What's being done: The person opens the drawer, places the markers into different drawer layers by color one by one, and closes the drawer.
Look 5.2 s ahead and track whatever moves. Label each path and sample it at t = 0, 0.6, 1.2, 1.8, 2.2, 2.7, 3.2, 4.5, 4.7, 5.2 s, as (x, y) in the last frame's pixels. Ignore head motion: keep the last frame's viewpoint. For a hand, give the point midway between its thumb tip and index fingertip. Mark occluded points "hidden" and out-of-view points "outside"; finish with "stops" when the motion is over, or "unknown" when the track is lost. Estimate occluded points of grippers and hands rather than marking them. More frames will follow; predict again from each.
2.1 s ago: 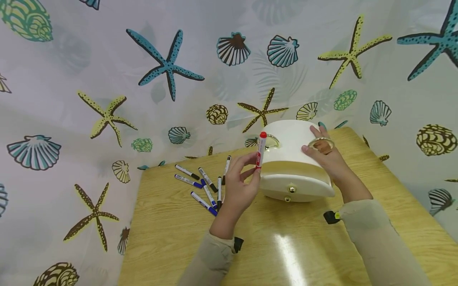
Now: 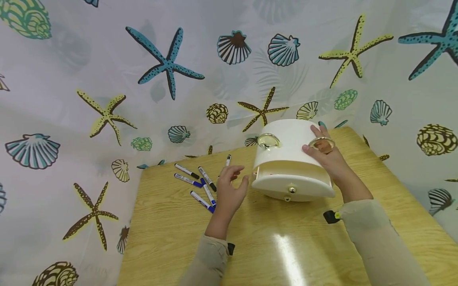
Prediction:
left hand: (248, 171) (245, 174) (243, 177) (241, 179) (239, 180) (239, 182) (237, 183) (234, 188) (235, 194) (235, 195)

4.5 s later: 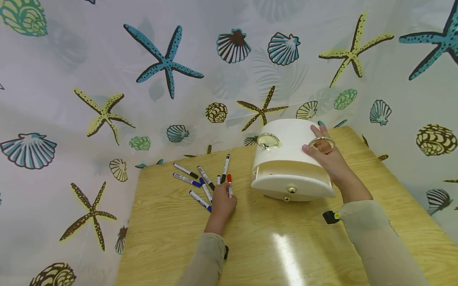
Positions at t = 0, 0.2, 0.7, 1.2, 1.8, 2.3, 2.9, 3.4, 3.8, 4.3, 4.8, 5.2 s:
red-capped white marker: (230, 186) (231, 187) (233, 187) (234, 184) (237, 176) (238, 170) (245, 164) (249, 163) (251, 161) (255, 161) (258, 159) (260, 157)
left hand: (234, 188) (235, 194) (235, 195) (235, 188) (237, 182) (240, 177) (245, 172) (249, 171) (249, 169) (253, 169) (256, 168) (257, 166)

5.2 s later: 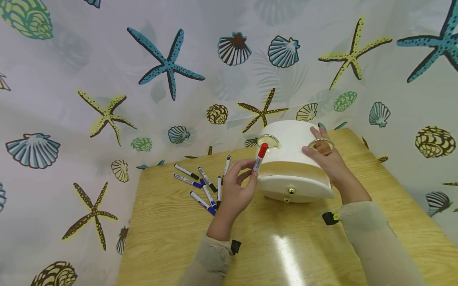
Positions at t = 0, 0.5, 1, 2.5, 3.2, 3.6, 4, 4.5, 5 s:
red-capped white marker: (260, 158) (262, 156) (265, 156) (314, 174) stops
left hand: (257, 167) (259, 165) (262, 165) (277, 187) (287, 196) (292, 197) (293, 193) (294, 189) (294, 183)

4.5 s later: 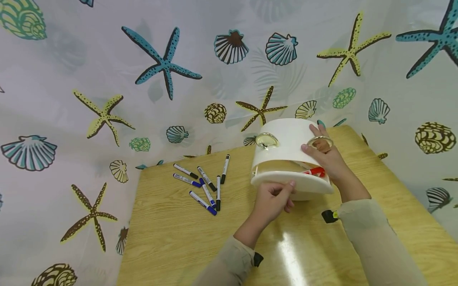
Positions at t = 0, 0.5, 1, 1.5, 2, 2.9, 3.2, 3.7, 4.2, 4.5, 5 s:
arched white drawer with gold knob: (291, 180) (291, 175) (291, 170) stops
rectangular white drawer with gold knob: (297, 196) (297, 196) (297, 196) (297, 196) (297, 196) (297, 196) (297, 196) (294, 186) (293, 187) stops
left hand: (294, 187) (293, 182) (294, 176) (293, 176) (291, 179) (290, 187) (289, 187) (290, 187) (290, 187) (290, 188) (290, 191)
right hand: (301, 148) (302, 148) (301, 148) (301, 148) (303, 149) (301, 148) (302, 148) (302, 148) (303, 139) (302, 139) (305, 136)

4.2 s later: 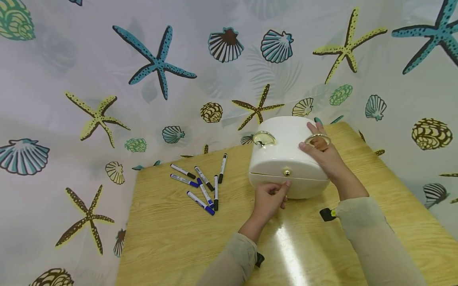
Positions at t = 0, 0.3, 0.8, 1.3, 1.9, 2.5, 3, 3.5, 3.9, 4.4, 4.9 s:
left hand: (288, 186) (288, 187) (287, 190) (288, 193) (289, 196) (289, 200) (279, 205) (266, 204) (255, 200) (238, 188) (230, 183)
right hand: (300, 137) (299, 138) (302, 134) (302, 133) (302, 134) (302, 134) (298, 141) (298, 142) (298, 140) (302, 147) (300, 146)

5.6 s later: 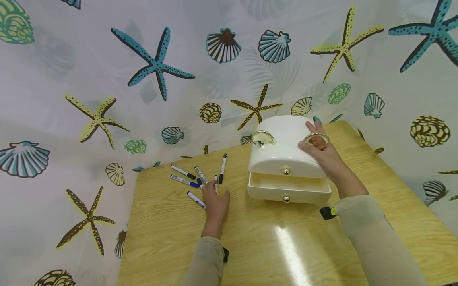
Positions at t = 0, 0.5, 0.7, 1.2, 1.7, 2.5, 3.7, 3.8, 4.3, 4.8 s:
black-capped white marker: (216, 188) (219, 191) (224, 193) (228, 196) (230, 194) (229, 186) (231, 181) (232, 181) (236, 180) (241, 181)
left hand: (225, 183) (224, 186) (226, 190) (230, 192) (231, 190) (233, 180) (236, 176) (236, 175) (238, 175) (243, 174)
right hand: (298, 144) (301, 134) stops

